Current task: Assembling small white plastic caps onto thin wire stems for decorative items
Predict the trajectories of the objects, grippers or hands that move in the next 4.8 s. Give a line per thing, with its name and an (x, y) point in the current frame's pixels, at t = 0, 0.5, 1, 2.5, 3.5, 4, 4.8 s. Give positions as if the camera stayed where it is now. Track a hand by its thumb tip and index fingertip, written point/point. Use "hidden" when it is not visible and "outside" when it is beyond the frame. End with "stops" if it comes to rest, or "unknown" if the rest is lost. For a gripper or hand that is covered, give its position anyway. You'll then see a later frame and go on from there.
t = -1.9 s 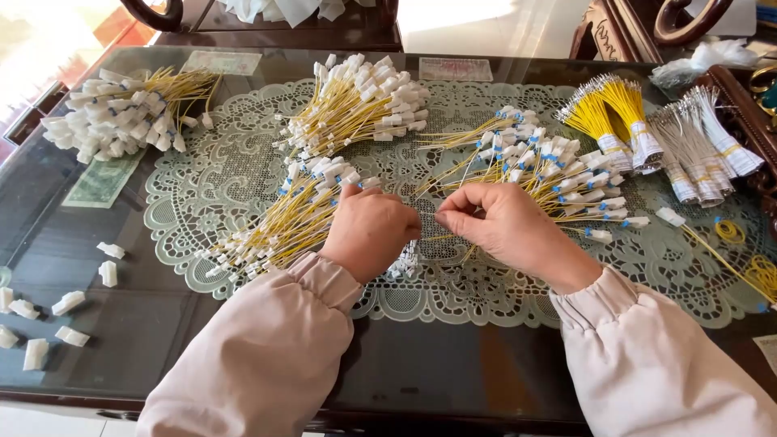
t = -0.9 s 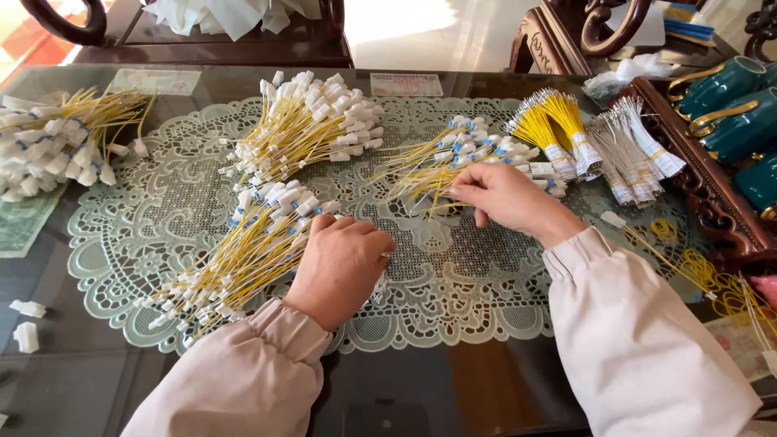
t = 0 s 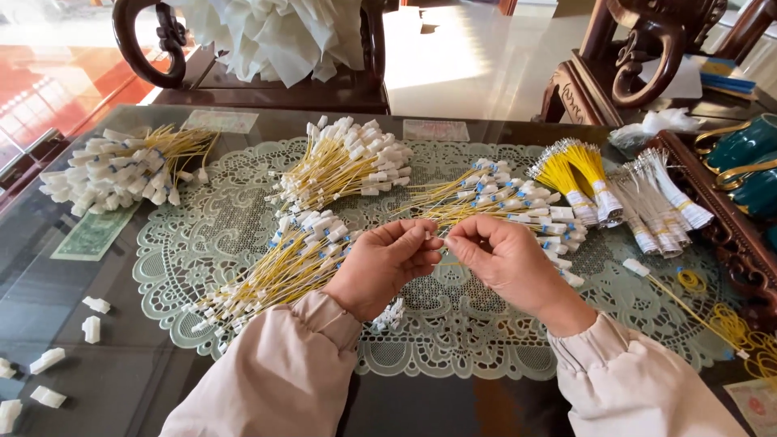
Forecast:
yellow and white wire with connector: (447, 242) (446, 243) (448, 246) (438, 253) (435, 253) (440, 247) (440, 243)
small white plastic cap: (435, 238) (430, 239) (432, 240) (427, 247) (424, 250) (426, 244) (430, 243)
left hand: (423, 227)/(436, 228) (423, 229)/(434, 234) (423, 231)/(435, 238) (416, 228)/(420, 232) (416, 232)/(416, 226) (421, 236)/(421, 227) (429, 240)/(429, 229)
right hand: (453, 245)/(448, 244) (453, 248)/(450, 248) (456, 247)/(454, 254) (445, 245)/(440, 251) (442, 250)/(444, 261) (450, 245)/(455, 254) (447, 247)/(449, 259)

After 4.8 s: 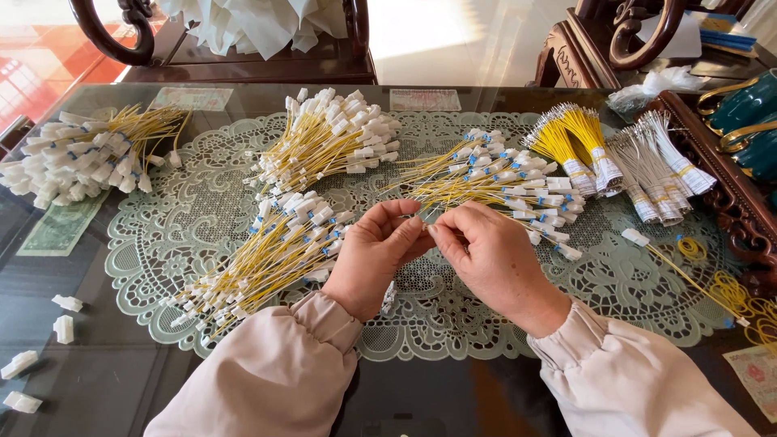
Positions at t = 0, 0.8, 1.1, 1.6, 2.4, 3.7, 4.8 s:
yellow and white wire with connector: hidden (514, 220) (523, 229) (529, 243) (473, 320) (416, 240) (419, 247)
small white plastic cap: hidden hidden hidden hidden hidden (380, 216) (398, 229)
left hand: (419, 218)/(419, 206) (193, 266)/(190, 259) (316, 282)/(299, 231) (293, 278)/(284, 229) (451, 329)/(455, 329) (377, 218)/(376, 216) (389, 224)/(400, 221)
right hand: (438, 225)/(441, 238) (547, 246)/(556, 236) (572, 253)/(564, 249) (565, 268)/(552, 251) (488, 339)/(477, 284) (421, 228)/(421, 237) (421, 245)/(414, 250)

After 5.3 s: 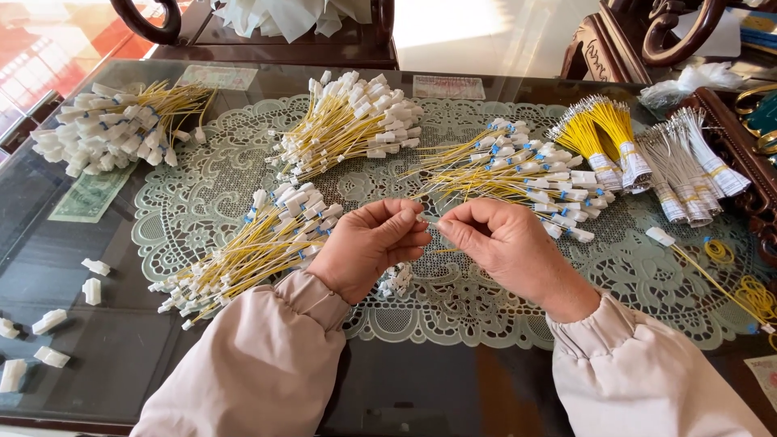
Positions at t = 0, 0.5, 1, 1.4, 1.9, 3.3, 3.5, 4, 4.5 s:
yellow and white wire with connector: (439, 227) (439, 226) (444, 233) (440, 221) (437, 223) (437, 228) (434, 228) (273, 238) hidden
yellow and white wire with connector: hidden hidden hidden hidden hidden hidden hidden (513, 208) (545, 230)
small white plastic cap: (420, 217) (426, 224) (432, 229) (425, 222) (426, 222) (428, 228) (426, 226) hidden hidden
left hand: (411, 211)/(419, 212) (421, 224)/(425, 218) (425, 229)/(427, 223) (419, 223)/(423, 219) (419, 222)/(423, 219) (421, 224)/(425, 221) (422, 226)/(426, 222) (222, 228)/(220, 217) (238, 278)/(250, 256)
right hand: (448, 226)/(441, 233) (451, 228)/(446, 239) (449, 227)/(449, 237) (448, 221)/(435, 217) (445, 223)/(441, 222) (438, 224)/(444, 231) (433, 224)/(439, 232) (535, 223)/(538, 214) (586, 249)/(595, 246)

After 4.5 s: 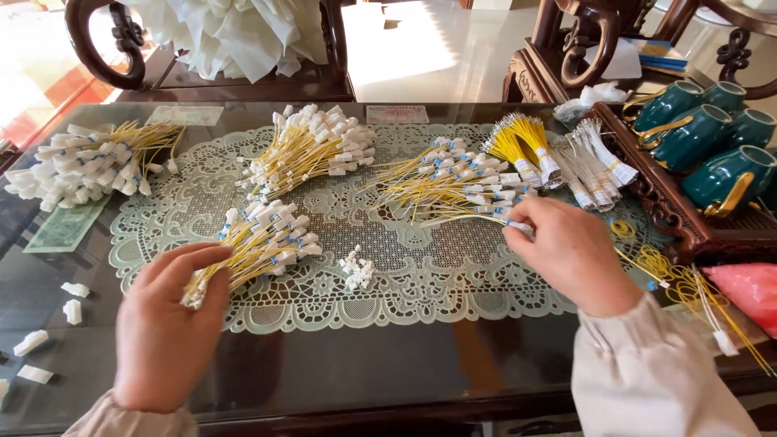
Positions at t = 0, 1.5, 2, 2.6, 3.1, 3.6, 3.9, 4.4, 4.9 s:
yellow and white wire with connector: (480, 218) (396, 224) (391, 223) (400, 244) (402, 231) stops
small white plastic cap: hidden hidden hidden hidden (373, 208) (384, 217) (386, 219) (387, 221) (392, 230)
left hand: (222, 275)/(231, 255) (390, 233)/(390, 229) (383, 235)/(386, 235) (365, 251)/(359, 246) (374, 209)/(376, 218) (378, 210)/(386, 225) (379, 211)/(385, 228) (383, 213)/(387, 230) (386, 218)/(390, 232)
right hand: (512, 230)/(519, 227) (395, 220)/(399, 235) (399, 220)/(396, 228) (402, 235)/(400, 239) (406, 227)/(402, 235) (404, 227)/(402, 235) (404, 230)/(405, 237) (406, 230)/(405, 240) (403, 232)/(401, 243)

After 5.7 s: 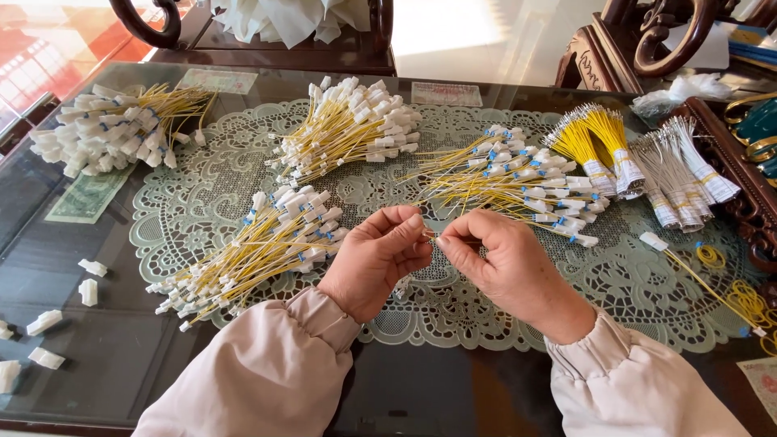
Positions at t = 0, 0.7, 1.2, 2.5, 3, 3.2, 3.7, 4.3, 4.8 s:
yellow and white wire with connector: (437, 238) (440, 237) (440, 238) (439, 234) (438, 237) (433, 233) (269, 271) hidden hidden
yellow and white wire with connector: hidden hidden hidden hidden hidden hidden (537, 225) (593, 233) (549, 245)
left hand: (417, 217)/(418, 217) (420, 219)/(421, 218) (419, 221)/(420, 220) (417, 219)/(420, 218) (423, 224)/(424, 223) (419, 222)/(416, 214) (202, 240)/(197, 234) (307, 267)/(309, 236) (412, 281)/(411, 235)
right hand: (445, 236)/(443, 248) (448, 237)/(453, 253) (446, 238)/(452, 254) (447, 236)/(452, 249) (441, 235)/(447, 250) (440, 233)/(443, 238) (572, 245)/(584, 236) (641, 246)/(624, 245) (617, 264)/(596, 248)

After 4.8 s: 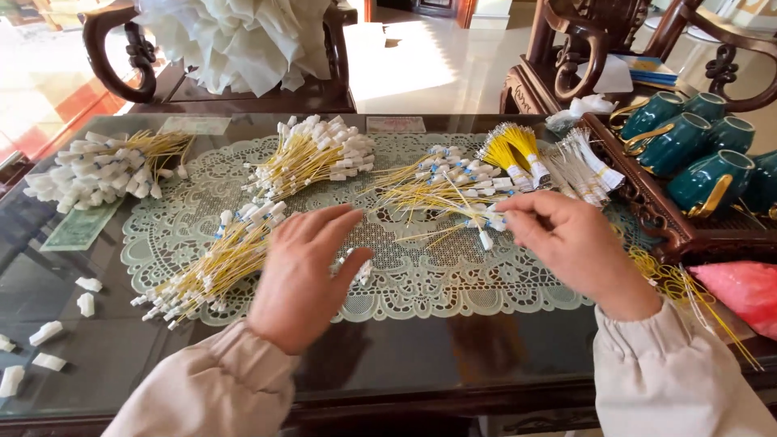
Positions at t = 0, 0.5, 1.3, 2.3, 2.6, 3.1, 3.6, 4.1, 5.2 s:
yellow and white wire with connector: (467, 215) (441, 262) (383, 233) (394, 240) (396, 239) (394, 232) stops
small white plastic cap: hidden hidden hidden hidden hidden (379, 219) (381, 228) (382, 233) (386, 234)
left hand: (368, 250)/(363, 215) (408, 269)/(414, 265) (373, 238)/(375, 237) (357, 250)/(352, 252) (355, 251)/(352, 255) (377, 220)/(380, 220) (376, 227)/(378, 230) (379, 231)/(381, 232) (381, 231)/(385, 232)
right hand: (513, 221)/(500, 213) (477, 259)/(459, 259) (386, 230)/(388, 246) (400, 234)/(394, 229) (402, 232)/(397, 230) (400, 231)/(398, 233) (398, 231)/(398, 237) (399, 231)/(397, 237) (402, 230)/(405, 239)

